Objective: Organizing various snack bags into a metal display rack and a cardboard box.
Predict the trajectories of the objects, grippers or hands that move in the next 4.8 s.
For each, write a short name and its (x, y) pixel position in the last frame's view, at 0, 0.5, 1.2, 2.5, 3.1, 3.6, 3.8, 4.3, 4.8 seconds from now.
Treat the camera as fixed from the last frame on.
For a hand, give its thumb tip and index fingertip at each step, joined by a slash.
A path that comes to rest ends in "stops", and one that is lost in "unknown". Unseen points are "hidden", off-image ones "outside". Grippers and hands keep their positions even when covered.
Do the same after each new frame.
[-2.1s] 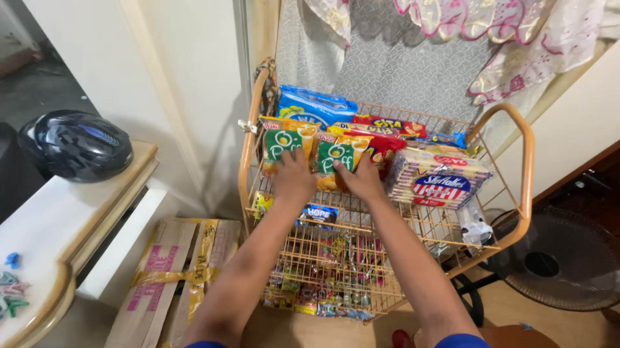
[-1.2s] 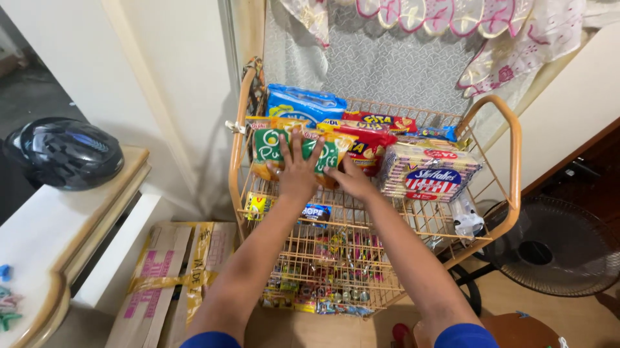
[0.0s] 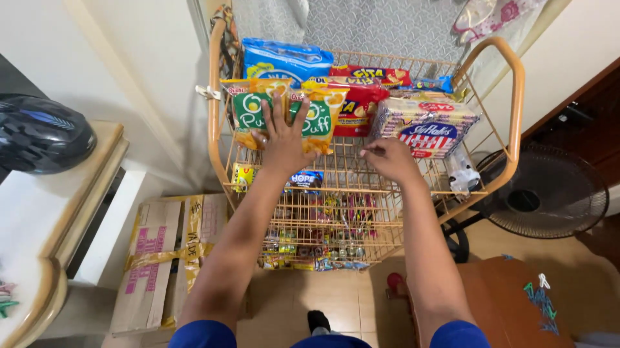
pink Potchi candy bag: hidden hidden hidden (314, 211) (316, 221) (301, 256) (303, 267) (298, 276) (298, 275)
left hand: (320, 156)/(306, 100) (328, 195)/(323, 158) (288, 291)/(299, 289) (317, 286)/(315, 280) (309, 268)/(305, 258) (297, 259)/(301, 257) (294, 260)/(302, 260) (294, 273)/(292, 266) (295, 274)/(294, 265)
right hand: (362, 154)/(368, 150) (331, 226)/(318, 179) (323, 254)/(307, 244) (324, 282)/(326, 276) (317, 230)/(322, 221) (318, 247)/(317, 248) (314, 267)/(318, 267) (337, 244)/(345, 233) (336, 223)/(342, 219)

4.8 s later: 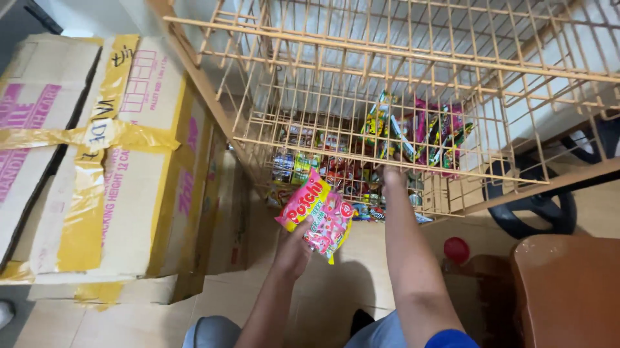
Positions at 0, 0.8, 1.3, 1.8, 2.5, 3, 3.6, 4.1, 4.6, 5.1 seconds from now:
pink Potchi candy bag: (317, 215) (311, 254) (313, 302) (327, 295) (480, 246) hidden hidden hidden hidden hidden
green and red Frutos candy bag: (378, 126) (366, 217) (379, 282) (391, 311) (562, 213) hidden hidden hidden hidden hidden
left hand: (310, 217)/(309, 202) (302, 234)/(302, 220) (298, 265)/(308, 237) (312, 255)/(314, 233) (387, 210)/(381, 161) unknown
right hand: (388, 155)/(396, 151) (368, 222)/(368, 203) (408, 261)/(383, 231) (419, 297)/(378, 247) (502, 192)/(476, 170) unknown

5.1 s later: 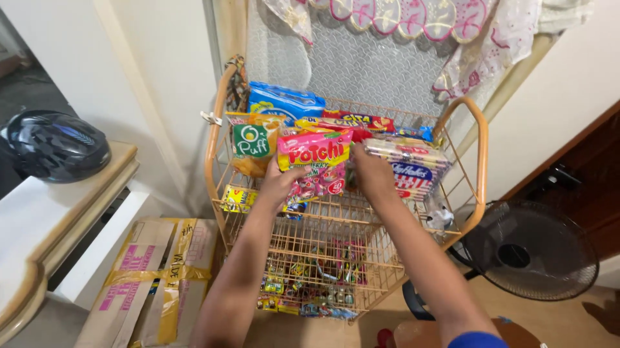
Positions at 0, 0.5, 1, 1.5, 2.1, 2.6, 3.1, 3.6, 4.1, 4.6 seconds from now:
green and orange O-Puff bag: (294, 130) (294, 130) (284, 158) (286, 153) (286, 153) (303, 155) (306, 154) (294, 150) stops
pink Potchi candy bag: (315, 164) (345, 175) (346, 176) (343, 192) (344, 190) (343, 191) (343, 183) (343, 185) (262, 159) (254, 166)
green and red Frutos candy bag: (355, 155) (345, 145) (345, 145) (344, 156) (351, 154) (344, 153) stops
left hand: (308, 169)/(300, 147) (334, 176)/(329, 154) (330, 173)/(315, 145) (320, 149)/(323, 131) (354, 153)/(341, 145) (317, 160)/(307, 121) (299, 163)/(310, 134) (309, 180)/(296, 153) (232, 155)/(231, 146) (257, 183)/(244, 151)
right hand: (357, 163)/(357, 153) (374, 157)/(386, 138) (379, 173)/(384, 152) (356, 201)/(367, 184) (358, 199)/(359, 173) (357, 197)/(356, 185) (353, 186)/(363, 166) (357, 189)/(373, 181) (271, 159)/(289, 149) (273, 159)/(282, 155)

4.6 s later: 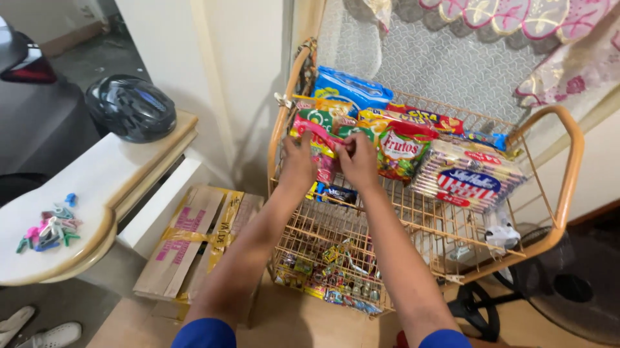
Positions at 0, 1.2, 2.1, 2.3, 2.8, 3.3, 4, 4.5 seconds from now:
bunch of green and yellow snack packets: hidden (350, 254) (350, 254) (350, 254) (356, 258) (348, 290) (333, 333) outside
left hand: (318, 166)/(311, 133) (356, 284)/(351, 256) (334, 308)/(335, 309) (339, 296)/(336, 295) (343, 267)/(340, 256) (345, 285)/(342, 273) (332, 322)/(327, 320) (317, 339)/(326, 321)
right hand: (338, 145)/(348, 143) (365, 280)/(351, 258) (345, 311)/(344, 309) (352, 298)/(366, 294) (365, 272)/(380, 264) (355, 294)/(358, 289) (332, 329)/(337, 316) (332, 346)/(339, 330)

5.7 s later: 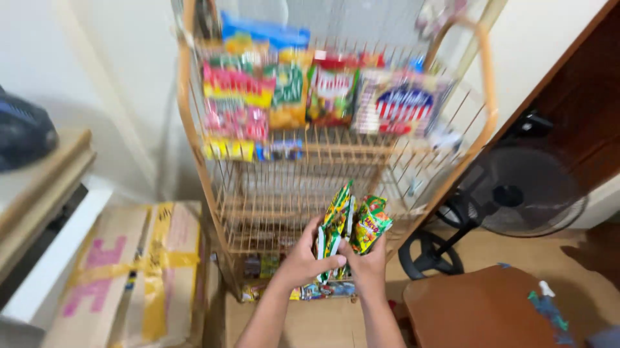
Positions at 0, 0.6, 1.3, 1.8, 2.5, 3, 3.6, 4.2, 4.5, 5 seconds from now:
bunch of green and yellow snack packets: (351, 227) (348, 136) (411, 10) (409, 29) (397, 41) (423, 21) (415, 38) (415, 38) hidden hidden
left hand: (344, 260)/(330, 213) (336, 170)/(321, 124) (408, 4)/outside (395, 31)/(393, 3) (396, 23)/(410, 10) (411, 35)/outside (389, 56)/(378, 38) (264, 202)/(276, 213) (282, 256)/(290, 276) (337, 288)/(337, 282)
right hand: (341, 239)/(364, 218) (353, 160)/(383, 135) (419, 27)/(425, 20) (428, 24)/(422, 37) (409, 47)/(418, 18) (433, 19)/outside (390, 68)/(378, 52) (310, 210)/(287, 204) (316, 298)/(311, 291) (356, 283)/(351, 280)

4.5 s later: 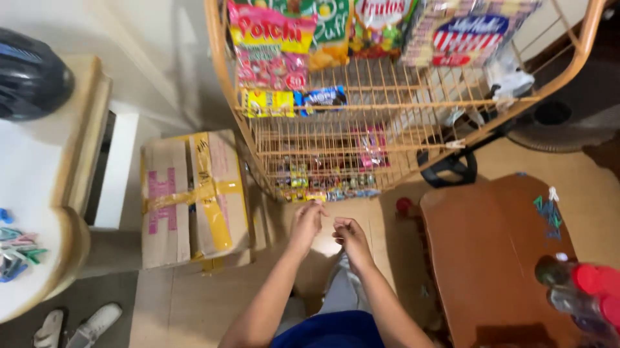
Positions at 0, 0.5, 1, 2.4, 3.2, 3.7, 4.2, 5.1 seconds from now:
pink Overload snack cake pack: (371, 147) (371, 147) (371, 147) (330, 238) (333, 226) (330, 215) (321, 208) (312, 235)
orange Maxx candy bag: hidden hidden hidden (362, 154) (362, 154) (362, 154) (364, 144) (351, 226)
left hand: (315, 202)/(322, 216) (353, 211)/(353, 206) (347, 191)/(341, 182) (309, 241)/(310, 232) (324, 225)/(321, 216) (316, 218)/(311, 208) (307, 213)/(303, 205) (297, 238)/(302, 229)
right hand: (340, 227)/(336, 221) (368, 206)/(365, 203) (363, 164)/(362, 167) (344, 233)/(343, 223) (352, 214)/(348, 210) (361, 168)/(366, 162) (360, 148)/(364, 144) (356, 217)/(350, 208)

